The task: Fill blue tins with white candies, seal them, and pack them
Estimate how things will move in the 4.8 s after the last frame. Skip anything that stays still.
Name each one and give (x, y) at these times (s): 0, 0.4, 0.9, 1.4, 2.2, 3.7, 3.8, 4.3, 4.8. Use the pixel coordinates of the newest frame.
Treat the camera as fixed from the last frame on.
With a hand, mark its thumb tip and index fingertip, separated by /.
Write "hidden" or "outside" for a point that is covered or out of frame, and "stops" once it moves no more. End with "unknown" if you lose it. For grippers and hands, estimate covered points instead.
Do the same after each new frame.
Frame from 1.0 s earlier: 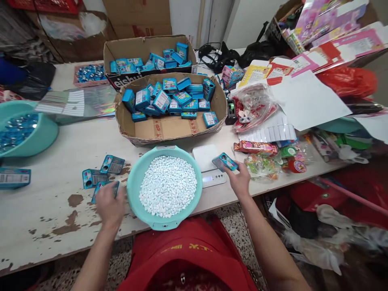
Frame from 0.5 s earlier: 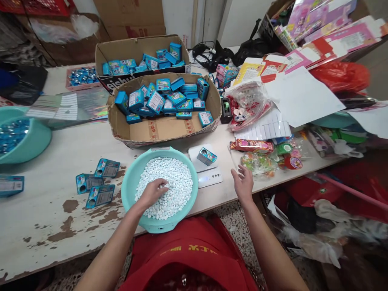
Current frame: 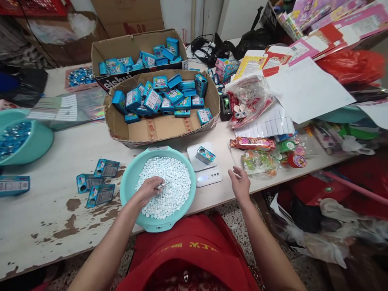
blue candy tin: (206, 155) (206, 155) (202, 156) (183, 173) (206, 157) (209, 160) (213, 169) (189, 186) (178, 187)
left hand: (164, 177)/(162, 182) (170, 181)/(169, 179) (166, 179)/(168, 179) (168, 174)/(175, 170) (159, 189)/(159, 182) (212, 164)/(211, 157) (216, 177)/(215, 165) (160, 171)/(170, 176) (163, 187)/(171, 180)
right hand: (230, 170)/(232, 167) (221, 159)/(221, 157) (202, 161)/(204, 153) (180, 179)/(180, 169) (205, 158)/(209, 152) (235, 189)/(240, 181) (218, 186)/(228, 169) (183, 195)/(186, 183) (167, 197)/(172, 184)

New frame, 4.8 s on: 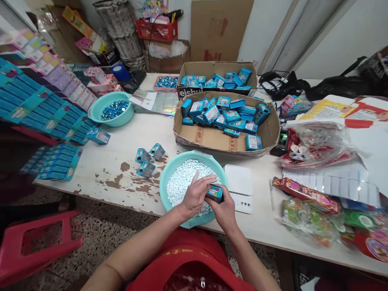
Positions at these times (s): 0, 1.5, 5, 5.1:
blue candy tin: (215, 192) (157, 166) hidden hidden
left hand: (211, 185)/(218, 183) (127, 169)/(130, 159) unknown
right hand: (205, 195)/(212, 187) (149, 164)/(162, 165) (73, 206)/(86, 210) (67, 206)/(81, 212)

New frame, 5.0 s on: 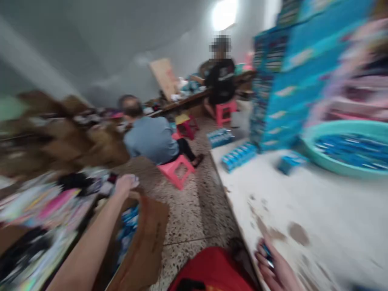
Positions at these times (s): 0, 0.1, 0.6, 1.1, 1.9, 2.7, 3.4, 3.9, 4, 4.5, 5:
handful of small blue round lids: (267, 255) (268, 257) outside outside outside outside outside outside outside hidden hidden
right hand: (261, 236)/(261, 247) (267, 240)/(263, 253) outside outside outside outside outside outside outside outside outside

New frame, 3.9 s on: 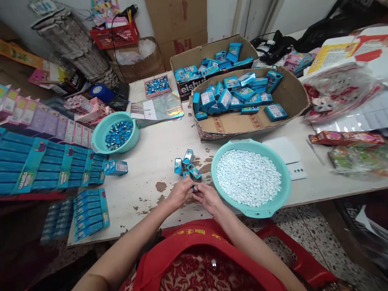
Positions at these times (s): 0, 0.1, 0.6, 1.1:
left hand: (193, 188)/(199, 187) (194, 190)/(197, 191) (190, 168)/(189, 161) (186, 164)/(184, 159)
right hand: (195, 183)/(196, 184) (193, 184)/(194, 185) (201, 186)/(201, 185) (189, 189)/(201, 174)

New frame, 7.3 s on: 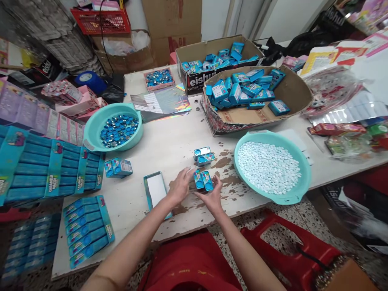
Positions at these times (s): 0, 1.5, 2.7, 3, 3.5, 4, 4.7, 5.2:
blue candy tin: (206, 159) (206, 159) (206, 159) (206, 159) (206, 159) (201, 162) (199, 177) (198, 190)
blue candy tin: (207, 180) (149, 186) (148, 190) stops
blue candy tin: (199, 179) (150, 178) (145, 183) stops
blue candy tin: (202, 152) (202, 152) (202, 152) (202, 152) (202, 152) (197, 156) (191, 194) (192, 185)
pair of blue candy tins: (118, 168) (118, 168) (139, 198) (148, 210) (156, 200) stops
teal cardboard display tray: (157, 192) (159, 204) (149, 207) (149, 209) (158, 208) stops
left hand: (189, 185)/(198, 172) (153, 189)/(153, 173) unknown
right hand: (196, 191)/(214, 176) (172, 204)/(167, 196) (145, 223)/(147, 204) (152, 224)/(154, 202) (167, 216)/(165, 199) (200, 164)/(194, 150) unknown

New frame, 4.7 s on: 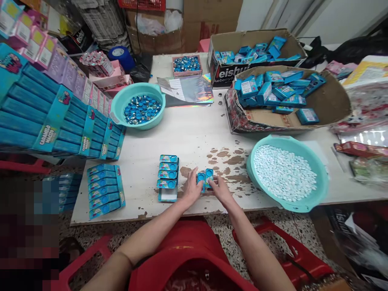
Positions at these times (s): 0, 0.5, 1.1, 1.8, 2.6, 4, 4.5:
blue candy tin: (211, 167) (208, 177) (168, 204) (173, 197) (168, 198) hidden hidden
blue candy tin: (201, 180) (203, 172) (170, 195) (174, 188) (169, 190) hidden hidden
teal cardboard display tray: (168, 185) (168, 185) (168, 184) (168, 180) (168, 179) (176, 173) (176, 173)
display tray full of blue tins: (105, 190) (105, 190) (105, 190) (105, 190) (105, 190) (109, 199) (130, 195)
left hand: (200, 180)/(197, 166) (211, 185)/(203, 164) (164, 210)/(172, 187) (169, 199)/(177, 191) (167, 206)/(168, 189) (92, 184)/(106, 180) (90, 211)/(99, 210)

